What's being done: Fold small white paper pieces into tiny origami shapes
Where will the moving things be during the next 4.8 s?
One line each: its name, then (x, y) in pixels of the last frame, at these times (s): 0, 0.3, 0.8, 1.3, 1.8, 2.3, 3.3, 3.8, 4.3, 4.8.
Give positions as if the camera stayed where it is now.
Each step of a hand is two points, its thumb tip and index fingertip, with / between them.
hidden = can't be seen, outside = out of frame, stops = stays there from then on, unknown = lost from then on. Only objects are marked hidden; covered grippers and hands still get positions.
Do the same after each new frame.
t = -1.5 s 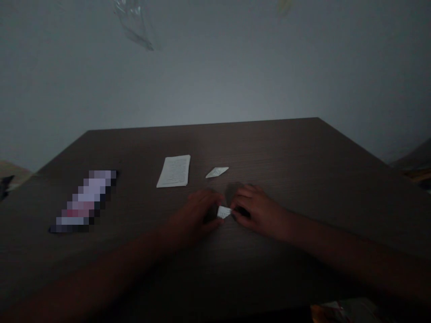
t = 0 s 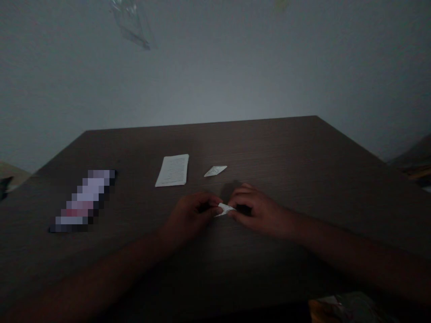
small folded white paper: (225, 209) (225, 210) (223, 211) (224, 212) (225, 210) (224, 213) (220, 211) (215, 201) (220, 204) (220, 207)
left hand: (218, 208)/(220, 209) (219, 210)/(220, 210) (217, 212)/(223, 209) (219, 214)/(219, 216) (219, 216)/(220, 215) (216, 216)/(218, 218) (221, 219)/(218, 211) (213, 204)/(215, 198) (218, 208)/(218, 201) (217, 211)/(219, 207)
right hand: (225, 213)/(226, 216) (225, 212)/(228, 217) (228, 208)/(232, 214) (226, 213)/(230, 208) (234, 198)/(238, 198) (228, 211)/(231, 209) (222, 221)/(223, 220) (224, 218)/(210, 209) (229, 213)/(211, 203) (233, 214)/(214, 213)

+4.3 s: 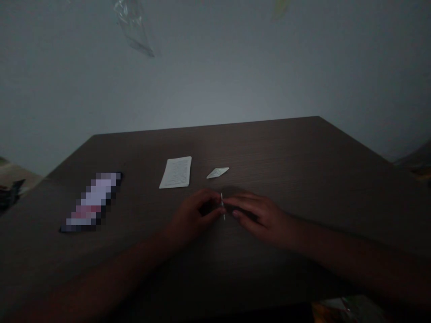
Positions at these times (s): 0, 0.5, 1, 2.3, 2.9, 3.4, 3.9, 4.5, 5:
small folded white paper: (223, 206) (223, 209) (223, 209) (228, 211) (229, 211) stops
left hand: (221, 209)/(221, 203) (220, 212)/(222, 208) (221, 211)/(222, 207) (227, 215)/(227, 208) (228, 218)/(227, 211) (228, 214)/(228, 210) (224, 213)/(228, 207) (222, 213)/(227, 207) (219, 214)/(226, 208)
right hand: (232, 215)/(214, 205) (236, 216)/(217, 215) (235, 215)/(220, 213) (227, 212)/(227, 213) stops

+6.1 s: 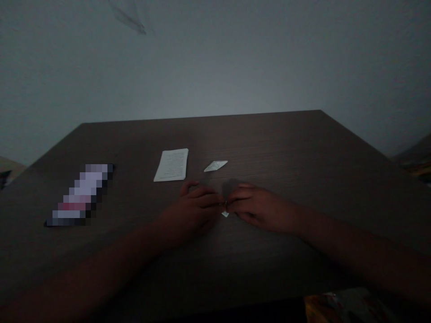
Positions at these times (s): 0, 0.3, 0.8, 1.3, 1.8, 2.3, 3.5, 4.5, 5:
left hand: (214, 213)/(225, 216) (210, 221)/(223, 223) (216, 237)/(226, 226) (210, 224)/(219, 226) (217, 234)/(224, 230) (219, 233)/(224, 228) (212, 227)/(231, 218) (219, 211)/(224, 213) (220, 209)/(224, 214)
right hand: (234, 211)/(222, 217) (234, 213)/(218, 218) (238, 231)/(227, 228) (234, 218)/(231, 227) (229, 206)/(230, 213) (227, 202)/(229, 207) (231, 198)/(233, 198) (232, 207)/(233, 206) (230, 202)/(233, 202)

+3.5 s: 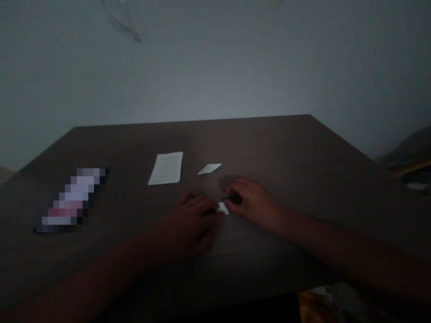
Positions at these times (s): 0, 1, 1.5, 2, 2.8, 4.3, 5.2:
left hand: (206, 229)/(225, 220) (213, 214)/(219, 215) (215, 211)/(219, 216) (214, 216)/(221, 216) (211, 218)/(221, 215) (218, 209)/(217, 211) (218, 207)/(216, 215)
right hand: (225, 200)/(227, 200) (226, 209)/(228, 207) (225, 204)/(227, 204) (228, 199)/(229, 200) (225, 210)/(225, 208) (222, 217)/(218, 210) (216, 208)/(216, 211)

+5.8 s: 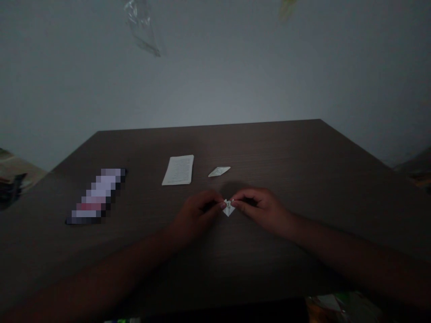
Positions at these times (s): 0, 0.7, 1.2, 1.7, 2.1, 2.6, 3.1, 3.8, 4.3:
small folded white paper: (228, 206) (225, 195) (228, 199) (228, 200) (231, 201) (231, 205) (229, 207) (225, 203) (226, 203)
left hand: (223, 204)/(222, 210) (210, 195)/(208, 198) (215, 203)/(219, 201) (220, 206)/(218, 202) (223, 207)/(219, 206) (224, 208)/(226, 212) (223, 211)/(228, 213) (217, 212)/(225, 206) (218, 210)/(224, 207)
right hand: (228, 204)/(228, 208) (235, 194)/(237, 198) (235, 198)/(236, 201) (232, 205)/(232, 200) (230, 206)/(234, 199) (231, 200)/(233, 196) (229, 203)/(229, 207) (239, 220)/(220, 211) (237, 222)/(220, 212)

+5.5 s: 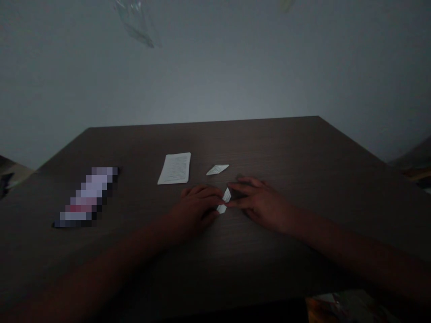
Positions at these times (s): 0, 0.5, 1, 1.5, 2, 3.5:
small folded white paper: (224, 201) (226, 204) (231, 202) (233, 201) (231, 204) (215, 197)
left hand: (214, 212)/(226, 208) (211, 210)/(226, 209) (218, 213)/(231, 209) (220, 217)/(232, 212) (222, 213)/(228, 212) (215, 204)/(217, 196)
right hand: (240, 206)/(222, 207) (241, 195)/(230, 194) (235, 202)/(232, 202) (235, 194)/(233, 196) (235, 194)/(233, 195) (211, 199)/(214, 197)

